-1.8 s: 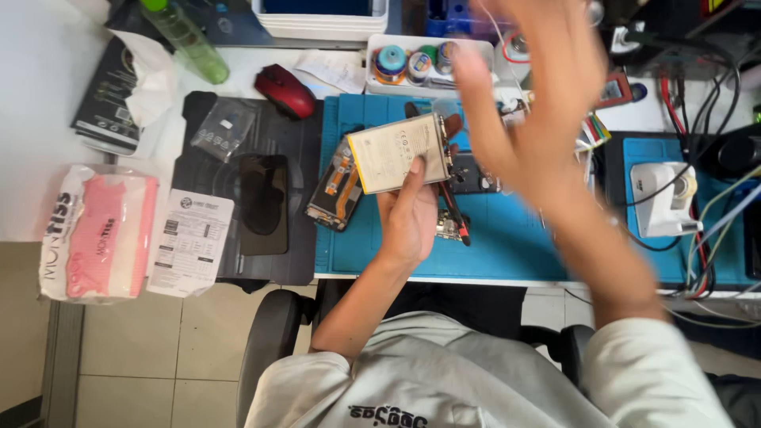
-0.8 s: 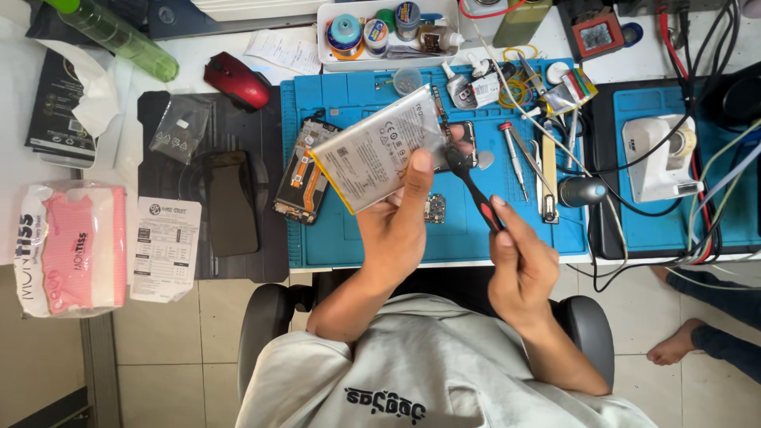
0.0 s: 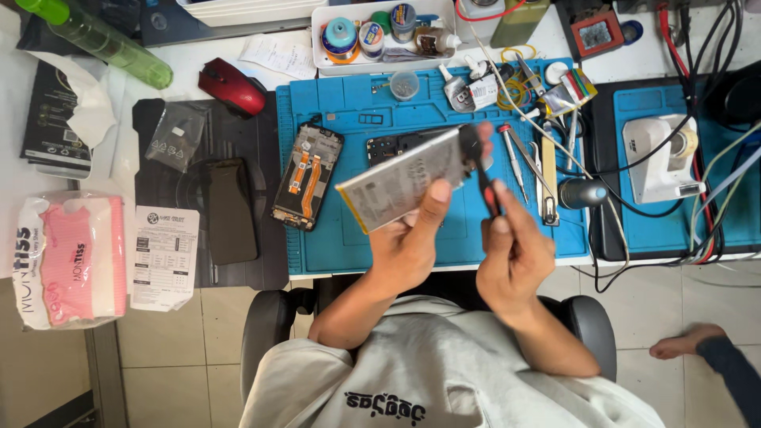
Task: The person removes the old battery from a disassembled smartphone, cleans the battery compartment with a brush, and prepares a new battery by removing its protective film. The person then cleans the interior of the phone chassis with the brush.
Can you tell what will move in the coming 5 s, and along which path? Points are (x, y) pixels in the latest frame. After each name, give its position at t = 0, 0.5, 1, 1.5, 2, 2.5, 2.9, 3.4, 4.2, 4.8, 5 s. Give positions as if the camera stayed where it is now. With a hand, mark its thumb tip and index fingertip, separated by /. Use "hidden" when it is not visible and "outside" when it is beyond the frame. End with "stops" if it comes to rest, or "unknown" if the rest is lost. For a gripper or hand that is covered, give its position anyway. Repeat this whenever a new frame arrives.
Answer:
silver phone battery: (404, 181) (402, 175) (410, 163) (387, 127) (414, 151) (391, 138) (408, 156) (413, 159) (402, 154) (393, 147) (372, 139)
black and red toothbrush: (489, 194) (487, 191) (490, 175) (480, 187) (492, 172) (488, 188) (490, 181) (491, 160) (479, 160) (472, 170) (465, 196)
left hand: (445, 183)/(457, 146) (446, 175)/(452, 124) (444, 168)/(453, 140) (423, 135)/(429, 97) (450, 147)/(456, 112) (434, 138)/(437, 96) (446, 151)/(448, 108) (447, 154)/(450, 123) (436, 151)/(443, 129) (424, 150)/(426, 118) (413, 139)/(415, 103)
right hand: (499, 217)/(501, 186) (503, 215)/(504, 184) (498, 202)/(496, 173) (503, 206)/(499, 181) (505, 191)/(502, 166) (502, 197)/(499, 175) (501, 195)/(500, 172) (499, 182)/(497, 158) (491, 186)/(488, 161) (485, 190)/(484, 166) (477, 208)/(476, 186)

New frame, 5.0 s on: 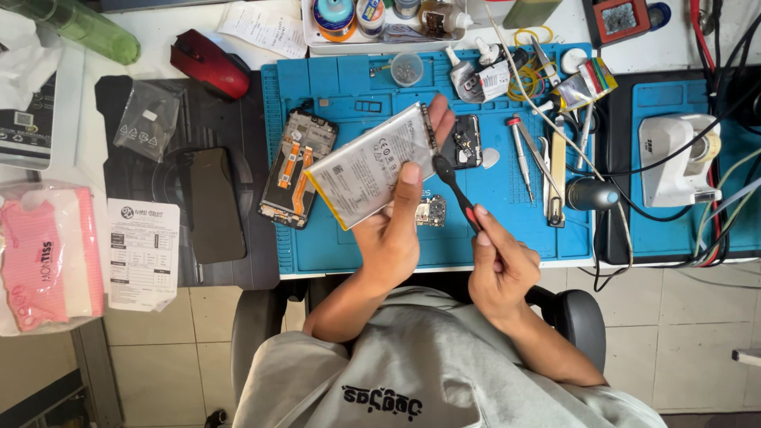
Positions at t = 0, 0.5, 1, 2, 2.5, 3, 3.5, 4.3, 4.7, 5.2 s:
silver phone battery: (371, 165) (390, 166) (380, 167) (395, 174) (371, 179) (466, 203) (458, 190) (471, 171) (455, 168) (463, 164)
black and red toothbrush: (470, 214) (483, 219) (481, 217) (484, 201) (471, 210) (524, 175) (535, 148) (467, 212) (493, 195) (483, 200)
left hand: (417, 170)/(421, 123) (434, 175)/(444, 128) (419, 184)/(435, 135) (438, 192)/(453, 152) (421, 181)/(431, 140) (439, 190)/(440, 181) (450, 187)/(449, 158) (445, 175)/(448, 131) (441, 177)/(444, 135) (445, 182)/(451, 143)
right hand: (482, 227)/(482, 204) (497, 232)/(497, 209) (495, 231)/(496, 211) (500, 218)/(502, 193) (492, 227)/(490, 202) (491, 213)/(483, 209) (507, 205)/(503, 181) (486, 223)/(488, 198) stops

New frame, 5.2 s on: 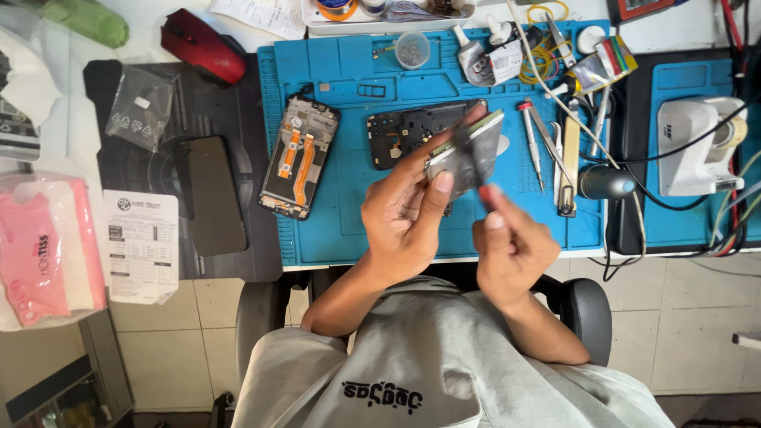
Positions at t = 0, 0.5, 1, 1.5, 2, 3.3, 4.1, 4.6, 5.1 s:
silver phone battery: (465, 157) (465, 154) (465, 164) (466, 188) (447, 229) (446, 251) (445, 245) (443, 247) (427, 241)
black and red toothbrush: (485, 191) (483, 195) (505, 187) (522, 188) (520, 195) (542, 197) (544, 193) (542, 202) (536, 196)
left hand: (445, 176)/(451, 133) (445, 174)/(452, 134) (446, 179)/(451, 137) (442, 179)/(449, 147) (437, 199)/(452, 166) (450, 228)/(474, 215) (455, 217)/(479, 190) (465, 214)/(483, 190) (462, 221)/(478, 209)
right hand: (494, 215)/(492, 190) (496, 218)/(494, 191) (509, 213)/(509, 186) (533, 216)/(527, 190) (541, 205)/(546, 186) (567, 203)/(572, 180) (565, 198)/(575, 181) (569, 207)/(576, 185) (572, 201)/(569, 178)

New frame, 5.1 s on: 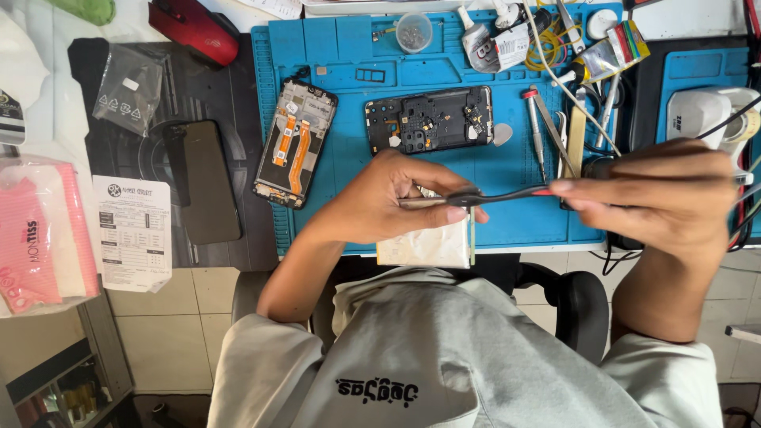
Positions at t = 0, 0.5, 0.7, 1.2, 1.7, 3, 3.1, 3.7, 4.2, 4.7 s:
silver phone battery: (424, 237) (416, 236) (415, 237) (419, 241) (420, 234) (433, 237) (435, 240) (451, 237) stops
black and red toothbrush: (539, 190) (531, 181) (533, 185) (537, 173) (546, 158) (539, 177) (544, 175) (532, 192) (529, 196) (537, 202)
left hand: (461, 216)/(477, 203) (451, 220)/(465, 211) (453, 220)/(469, 211) (454, 222)/(470, 211) (456, 223)/(473, 211) (461, 208)/(480, 198) (460, 210)/(480, 194) (467, 207)/(482, 192) (469, 205)/(484, 185) (468, 205)/(475, 185)
right hand: (576, 196)/(574, 172) (564, 174)/(560, 153) (568, 180)/(562, 158) (568, 167)/(564, 148) (578, 167)/(578, 150) (562, 178)/(571, 160) (559, 182)/(569, 163) (545, 192)/(557, 184) (548, 198)/(562, 186) (552, 207)/(564, 192)

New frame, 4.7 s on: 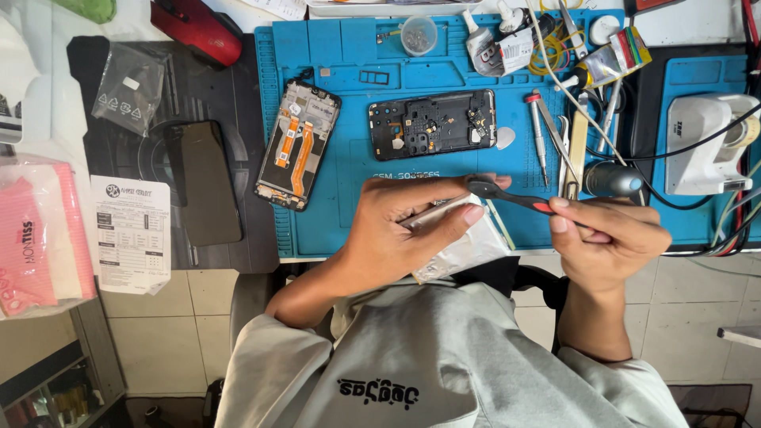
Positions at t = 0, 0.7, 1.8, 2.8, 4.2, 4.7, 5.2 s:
black and red toothbrush: (540, 206) (550, 209) (540, 218) (626, 200) (554, 221) (540, 220) (558, 215)
right hand: (555, 211)/(567, 196) (561, 217)/(571, 199) (554, 224)/(570, 208) (637, 221)/(633, 202) (562, 234)/(576, 211) (549, 225)/(566, 206) (569, 229)/(584, 210)

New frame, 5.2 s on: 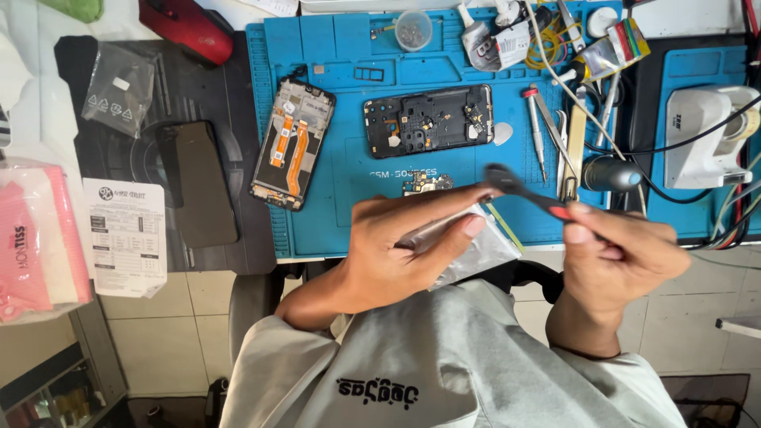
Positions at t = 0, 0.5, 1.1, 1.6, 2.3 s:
silver phone battery: (466, 245) (462, 238) (467, 236) (357, 184) (355, 209)
black and red toothbrush: (556, 210) (536, 216) (577, 196) (590, 129) (511, 152)
left hand: (475, 217)/(482, 185) (472, 205)/(482, 180) (473, 206)/(484, 172) (359, 163)/(354, 138) (356, 203)/(339, 182)
right hand: (568, 224)/(583, 204) (551, 223)/(567, 204) (584, 212)/(594, 193) (595, 167)/(593, 142) (494, 180)/(503, 182)

